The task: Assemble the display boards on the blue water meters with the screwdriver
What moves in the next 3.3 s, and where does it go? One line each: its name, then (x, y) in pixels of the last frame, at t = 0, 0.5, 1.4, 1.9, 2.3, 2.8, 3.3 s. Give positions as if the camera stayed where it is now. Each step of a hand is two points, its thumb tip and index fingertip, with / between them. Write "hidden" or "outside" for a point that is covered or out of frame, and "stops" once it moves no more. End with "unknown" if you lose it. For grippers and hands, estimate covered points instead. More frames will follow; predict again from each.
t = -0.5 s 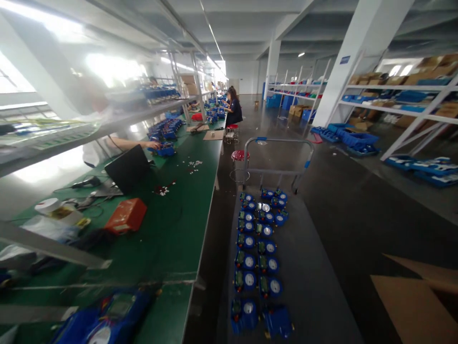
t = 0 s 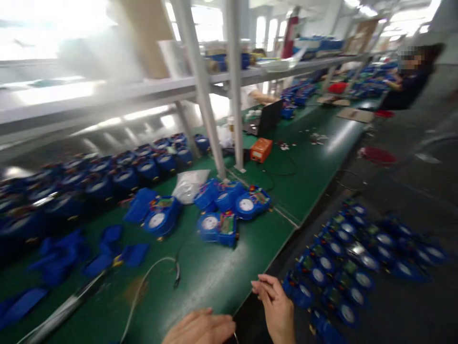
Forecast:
grey and black electric screwdriver: (70, 305) outside (59, 314) (20, 324) outside outside outside
right hand: (255, 286)/(255, 283) (131, 296)/(142, 295) (66, 309)/(93, 303) (92, 289)/(105, 294) (84, 311)/(104, 310) (69, 305)/(82, 321) (67, 307)/(79, 325)

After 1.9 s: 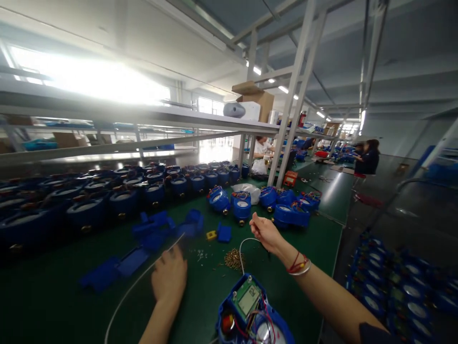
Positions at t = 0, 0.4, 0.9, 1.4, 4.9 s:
grey and black electric screwdriver: (165, 256) (177, 242) (207, 209) (212, 207) (185, 216)
blue water meter with mounted display: (250, 317) (250, 317) (250, 317) (250, 317) (240, 305)
right hand: (253, 212)/(251, 224) (250, 225)/(245, 241) (222, 233)/(221, 255) (221, 233)/(221, 257) (257, 273)/(228, 278)

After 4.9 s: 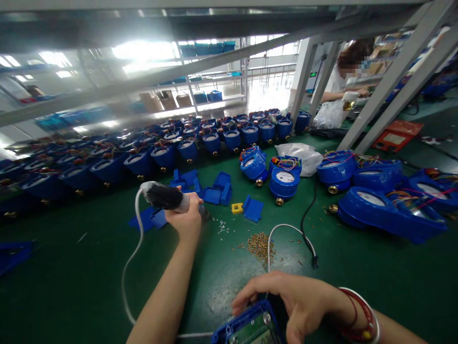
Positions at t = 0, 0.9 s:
grey and black electric screwdriver: (177, 201) (132, 223)
left hand: (196, 194)/(180, 187) (176, 207)/(157, 196)
right hand: outside/(234, 299) (224, 232)/(221, 230)

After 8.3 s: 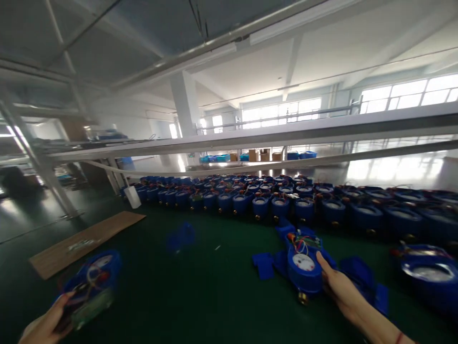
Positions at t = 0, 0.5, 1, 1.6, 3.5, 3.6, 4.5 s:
blue plastic board tray: hidden hidden hidden (374, 293) (401, 309) (413, 328) outside
right hand: (312, 255)/(314, 267) outside unknown

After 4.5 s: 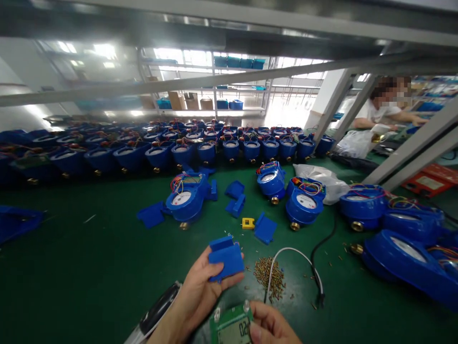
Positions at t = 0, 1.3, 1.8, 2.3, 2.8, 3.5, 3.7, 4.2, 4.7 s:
green display board: (233, 327) hidden (233, 336) stops
blue plastic board tray: (225, 259) (243, 299) (247, 294) (246, 295) (250, 277) (247, 280) (240, 287) (237, 281) (252, 313)
left hand: (224, 262)/(226, 244) (248, 277)/(240, 289) (229, 257)/(249, 270) (229, 253)/(246, 274) (231, 257)/(245, 258) (235, 282)/(246, 252) (243, 273)/(247, 252) (228, 258)/(230, 247) (224, 272)/(222, 259)
right hand: (253, 328)/(241, 335) (261, 328)/(249, 276) (278, 303)/(251, 270) (274, 316)/(252, 269) (267, 310)/(263, 257) (260, 310)/(267, 284) (265, 329)/(260, 304) (268, 333)/(268, 301) (275, 272)/(250, 268)

